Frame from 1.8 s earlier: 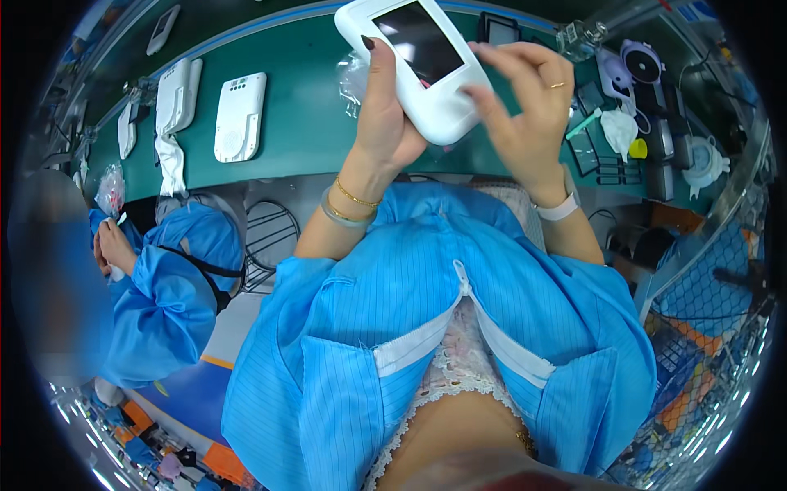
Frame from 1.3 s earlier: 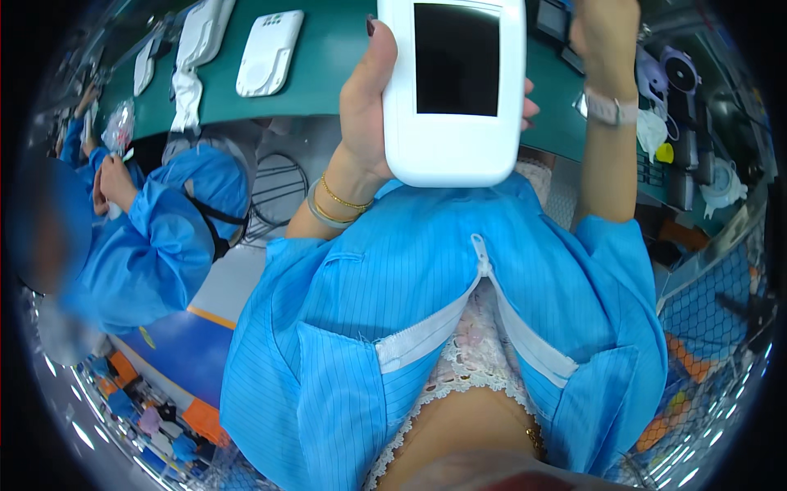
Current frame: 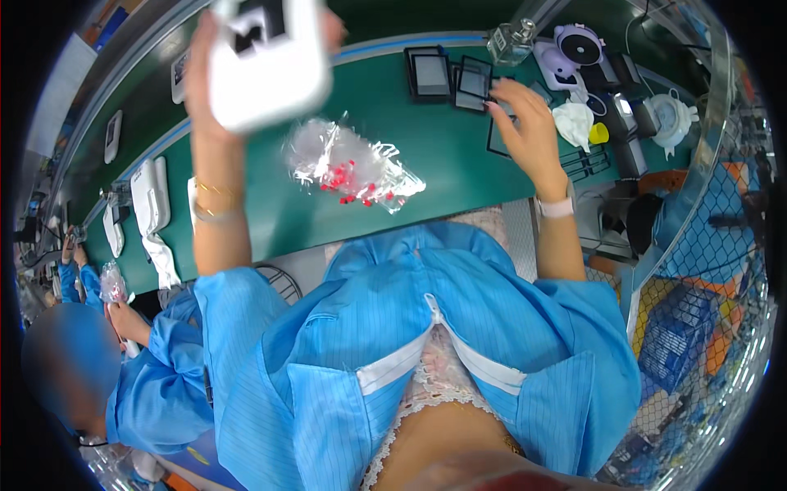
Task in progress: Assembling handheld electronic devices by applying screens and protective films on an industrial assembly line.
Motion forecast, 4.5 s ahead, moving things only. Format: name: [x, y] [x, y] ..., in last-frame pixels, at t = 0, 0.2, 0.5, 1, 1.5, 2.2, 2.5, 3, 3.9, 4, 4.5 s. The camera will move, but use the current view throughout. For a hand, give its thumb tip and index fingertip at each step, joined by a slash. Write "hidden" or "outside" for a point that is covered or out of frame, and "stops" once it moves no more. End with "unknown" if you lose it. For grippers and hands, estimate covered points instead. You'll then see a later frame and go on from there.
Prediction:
white handheld device with screen: [271, 55] [408, 164] [436, 173] stops
black-framed clear screen cover: hidden hidden hidden hidden [396, 188] [419, 203] [424, 212] [404, 235] [449, 152] [448, 154] [441, 159]
left hand: [196, 26]/[296, 13] [387, 124]/[421, 132] [434, 154]/[421, 145] [420, 168]/[412, 140] [378, 175]/[383, 160] [359, 193]/[380, 181] [372, 204]/[387, 195] [390, 203]/[402, 210] [335, 190]/[327, 165] [373, 214]/[366, 179] [423, 230]/[435, 193]
right hand: [490, 103]/[492, 93] [445, 104]/[445, 75] [438, 88]/[429, 66] [451, 73]/[446, 58] [415, 148]/[403, 129] [434, 170]/[433, 163] [442, 184]/[441, 177] [428, 233]/[423, 205] [482, 127]/[479, 123] [474, 127]/[471, 127] [464, 132]/[463, 137]

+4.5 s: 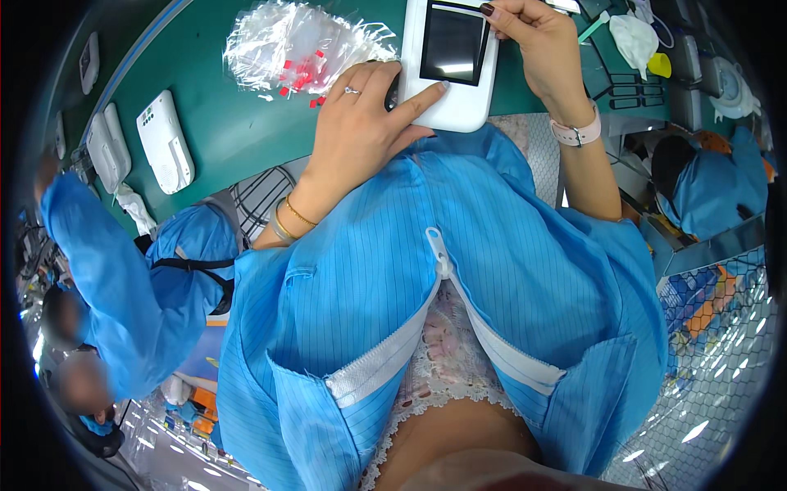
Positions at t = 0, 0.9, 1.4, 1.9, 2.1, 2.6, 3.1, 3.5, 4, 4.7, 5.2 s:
white handheld device with screen: [448, 61] [449, 65] [428, 118] [389, 62] [391, 77] [412, 125] [409, 84] [423, 64] outside outside outside
black-framed clear screen cover: [454, 43] [454, 50] [440, 103] [383, 33] [383, 45] [414, 90] [426, 78] [427, 59] outside outside outside
left hand: [424, 133]/[443, 87] [434, 112]/outside [408, 171]/outside [393, 138]/outside [397, 153]/outside [387, 189]/outside [397, 142]/[367, 23] [290, 23]/outside [381, 50]/outside outside [267, 5]/outside
right hand: [491, 13]/[490, 18] [506, 6]/[507, 1] [509, 22]/[520, 9] [467, 217]/[465, 230] [463, 304]/[468, 304] [480, 345]/[505, 377] outside outside outside unknown

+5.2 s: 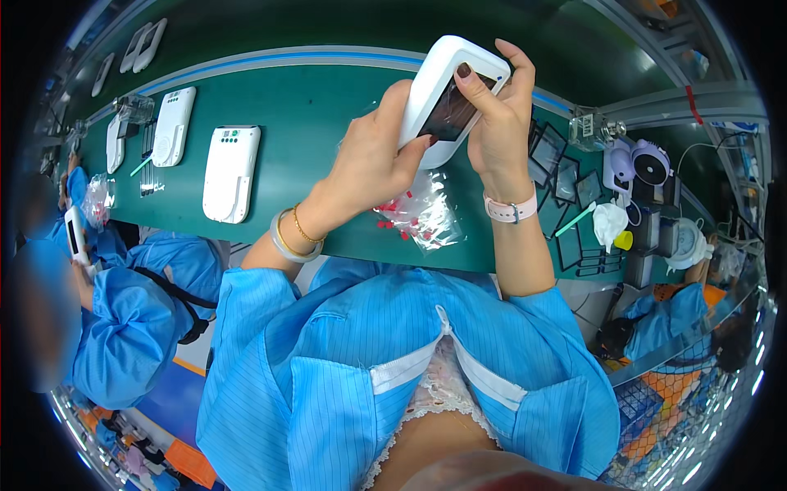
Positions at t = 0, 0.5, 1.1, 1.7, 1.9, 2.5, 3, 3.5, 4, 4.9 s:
white handheld device with screen: [450, 102] [361, 22] hidden hidden hidden hidden hidden outside stops
white handheld device with screen: [231, 173] [231, 173] [231, 162] [404, 270] [434, 283] [346, 235] [310, 284] [276, 4] [442, 99] [484, 232]
black-framed clear screen cover: [457, 107] [363, 9] hidden hidden hidden hidden hidden hidden hidden hidden
left hand: [423, 142]/[418, 89] [343, 11]/[344, 18] [269, 163]/[236, 125] [343, 209]/[419, 190] [391, 225]/[449, 208] [324, 220]/[335, 167] [228, 273]/[327, 194] outside [431, 2]/[505, 52] [487, 219]/[497, 170]
right hand: [463, 68]/[494, 41] [550, 107]/[564, 79] [554, 173]/[555, 147] [398, 294]/[405, 275] [412, 289]/[428, 276] [378, 232]/[386, 235] [406, 167]/[403, 161] [476, 211]/[482, 210] [554, 207]/[558, 203] [562, 137]/[554, 119]

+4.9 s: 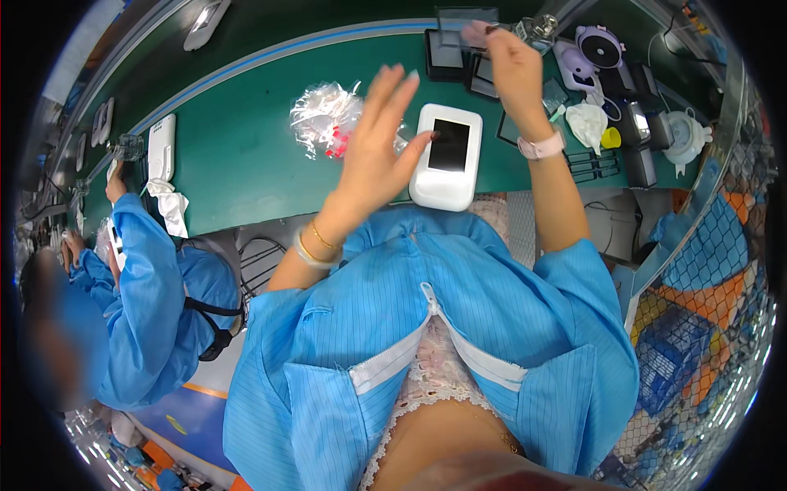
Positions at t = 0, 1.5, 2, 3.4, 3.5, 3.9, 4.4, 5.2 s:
black-framed clear screen cover: [467, 27] outside [345, 80] [346, 89] [346, 90] [347, 93] [346, 89] [392, 145]
left hand: [426, 135]/[411, 82] [262, 5]/outside [363, 123]/[311, 45] [346, 123]/[316, 53] [345, 124]/[314, 54] [346, 132]/[315, 53] [370, 130]/[317, 48] [337, 120]/[355, 105]
right hand: [480, 39]/[469, 30] [431, 77]/[410, 71] [404, 114]/[382, 100] [412, 136]/[392, 115] [410, 138]/[390, 117] [411, 144]/[392, 123] [400, 144]/[391, 131] [401, 131]/[395, 79]

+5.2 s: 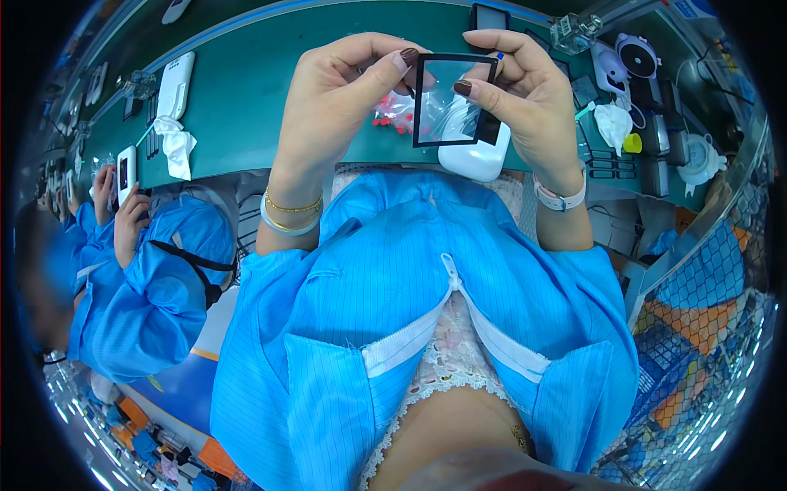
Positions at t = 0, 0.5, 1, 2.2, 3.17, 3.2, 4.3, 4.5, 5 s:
white handheld device with screen: [477, 137] [477, 137] [477, 137] [477, 137] [493, 129] [491, 131] [474, 151] [474, 154] [475, 137]
black-framed clear screen cover: [454, 99] [455, 118] [449, 97] hidden [485, 119] [485, 119] [481, 130] [484, 133] [475, 117]
left hand: [405, 61]/[424, 52] [419, 65]/[440, 76] [424, 49]/[438, 61] [403, 94]/[399, 75] [446, 112]/[452, 98] [448, 113]/[452, 91] [445, 184]/[436, 98] [446, 185]/[433, 94] [441, 157]/[425, 87]
right hand: [465, 88]/[466, 38] [481, 110]/[479, 74] [474, 98]/[478, 68] [568, 163]/[577, 164] [542, 120]/[535, 108] [542, 119]/[536, 107] [537, 79]/[531, 72] [539, 77]/[533, 70] [529, 72]/[524, 65]

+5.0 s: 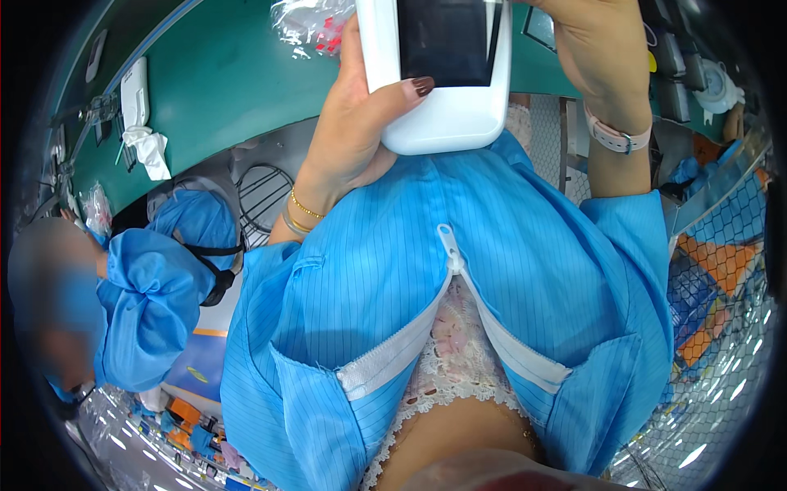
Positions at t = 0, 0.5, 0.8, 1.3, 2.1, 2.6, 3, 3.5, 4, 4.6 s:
white handheld device with screen: [439, 59] [456, 100] [447, 131] [440, 138] [423, 127] [432, 124] [445, 112] [465, 100] [459, 90] [456, 109]
black-framed clear screen cover: [448, 39] [454, 74] [441, 107] [439, 116] [425, 105] [431, 101] [430, 108] [426, 109] [422, 92] [420, 104]
green cleaning swab: [583, 37] [583, 37] [583, 37] [583, 37] [583, 37] [583, 37] [583, 37] [562, 36] outside hidden
left hand: [414, 95]/[384, 19] [432, 131]/[360, 17] [421, 161]/[382, 33] [415, 163]/[391, 50] [421, 164]/[377, 51] [416, 148]/[376, 38] [414, 163]/[382, 42] [409, 163]/[383, 43] [391, 159]/[372, 24] [401, 172]/[368, 39]
right hand: outside [496, 26]/[489, 14] [487, 58]/[482, 48] [478, 75]/[478, 66] [499, 237]/[488, 226] [495, 238]/[482, 233] [513, 214]/[490, 218] [577, 39]/[573, 30] outside outside

